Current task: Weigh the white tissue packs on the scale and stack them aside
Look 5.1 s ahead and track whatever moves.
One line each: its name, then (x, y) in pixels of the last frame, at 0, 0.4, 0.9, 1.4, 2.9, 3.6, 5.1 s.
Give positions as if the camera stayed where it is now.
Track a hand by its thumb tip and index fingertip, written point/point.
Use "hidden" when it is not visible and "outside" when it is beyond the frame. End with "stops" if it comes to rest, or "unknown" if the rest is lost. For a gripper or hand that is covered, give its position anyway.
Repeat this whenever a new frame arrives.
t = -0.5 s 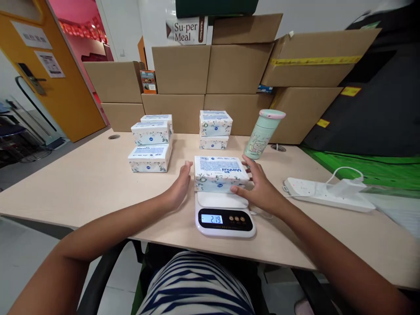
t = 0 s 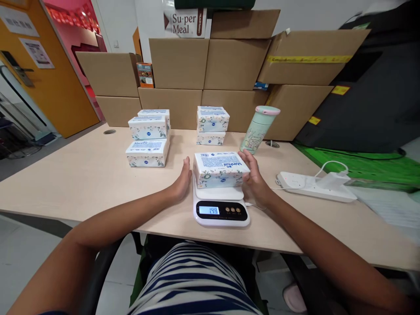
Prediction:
white floral tissue pack: (220, 170) (222, 169) (222, 169) (222, 169) (222, 169) (222, 169) (141, 140)
left hand: (184, 155)/(194, 152) (175, 152)/(180, 149) (191, 158)/(205, 155) (182, 155)/(188, 152) (181, 153)/(191, 150) (164, 146)/(169, 137) (162, 163)/(158, 140)
right hand: (242, 172)/(242, 147) (268, 152)/(247, 143) (263, 152)/(236, 148) (273, 151)/(250, 146) (275, 151)/(257, 147) (270, 154)/(253, 152) (186, 137)/(195, 122)

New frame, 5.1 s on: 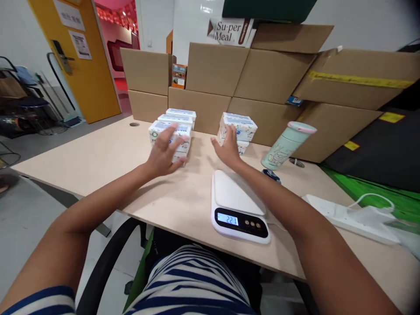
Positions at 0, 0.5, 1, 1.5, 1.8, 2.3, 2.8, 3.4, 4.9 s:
white floral tissue pack: (240, 128) (240, 126) (232, 130) (242, 179) (241, 179) (248, 179) stops
left hand: (188, 160)/(188, 137) (203, 187)/(210, 162) (194, 171)/(192, 145) (195, 173)/(202, 154) (206, 199)/(222, 180) (207, 200)/(219, 188) (205, 197)/(218, 184) (207, 196)/(219, 183) (208, 193)/(217, 180)
right hand: (211, 139)/(222, 125) (232, 139)/(235, 118) (229, 143)/(231, 127) (242, 196)/(233, 169) (236, 195)/(228, 167) (280, 172)/(261, 148) (297, 165)/(267, 160) (296, 167)/(262, 158) (290, 167)/(261, 163)

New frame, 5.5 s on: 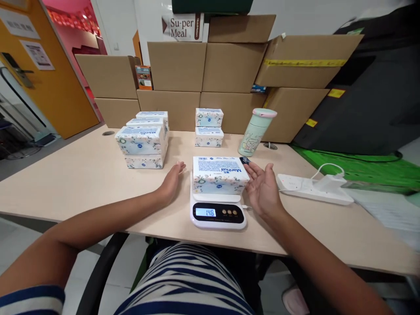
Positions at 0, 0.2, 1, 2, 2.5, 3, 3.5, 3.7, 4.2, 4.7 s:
white floral tissue pack: (220, 175) (220, 175) (220, 175) (139, 185) (136, 175) (137, 171) (139, 166) (139, 165) (143, 158) (145, 156)
left hand: (179, 160)/(186, 162) (189, 157)/(207, 160) (178, 156)/(186, 150) (126, 180)/(124, 171) (127, 170)/(116, 158) (128, 166)/(113, 153) (131, 163)/(120, 153) (133, 166)/(118, 151) (139, 163)/(124, 147) (138, 158)/(124, 144)
right hand: (273, 162)/(247, 160) (273, 164)/(252, 157) (277, 169)/(258, 154) (155, 200)/(154, 172) (148, 186)/(150, 160) (149, 184)/(153, 158) (151, 178)/(154, 155) (151, 177)/(155, 154) (153, 169)/(157, 149) (166, 153)/(166, 141)

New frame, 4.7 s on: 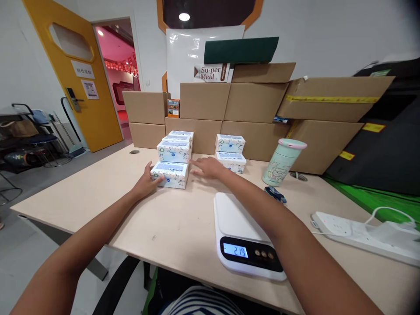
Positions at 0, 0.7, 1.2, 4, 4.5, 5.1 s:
white floral tissue pack: (232, 162) (230, 170) (228, 179) (252, 206) stops
left hand: (163, 175)/(151, 161) (147, 166)/(141, 160) (140, 162)/(136, 155) unknown
right hand: (190, 173)/(189, 161) (230, 179)/(223, 166) (235, 187)/(223, 167) (291, 187)/(255, 182) unknown

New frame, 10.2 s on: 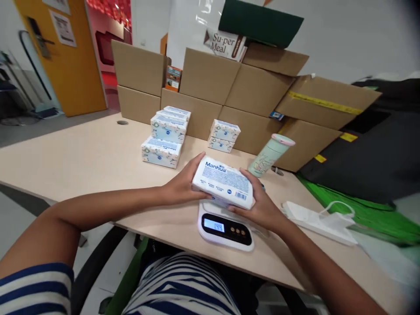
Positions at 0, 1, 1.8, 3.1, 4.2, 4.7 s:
white floral tissue pack: (223, 183) (155, 137) (162, 136) stops
white floral tissue pack: (225, 131) (225, 131) (216, 133) (227, 183) (234, 187) (234, 186)
left hand: (211, 202)/(202, 150) (155, 147)/(143, 121) (140, 152)/(126, 141) (199, 164)/(209, 162) (211, 165)/(230, 169) (207, 166)/(223, 164)
right hand: (225, 207)/(234, 165) (159, 145)/(164, 133) (210, 135)/(212, 126) (217, 188)/(214, 155) (266, 175)/(247, 172) (264, 175)/(246, 172)

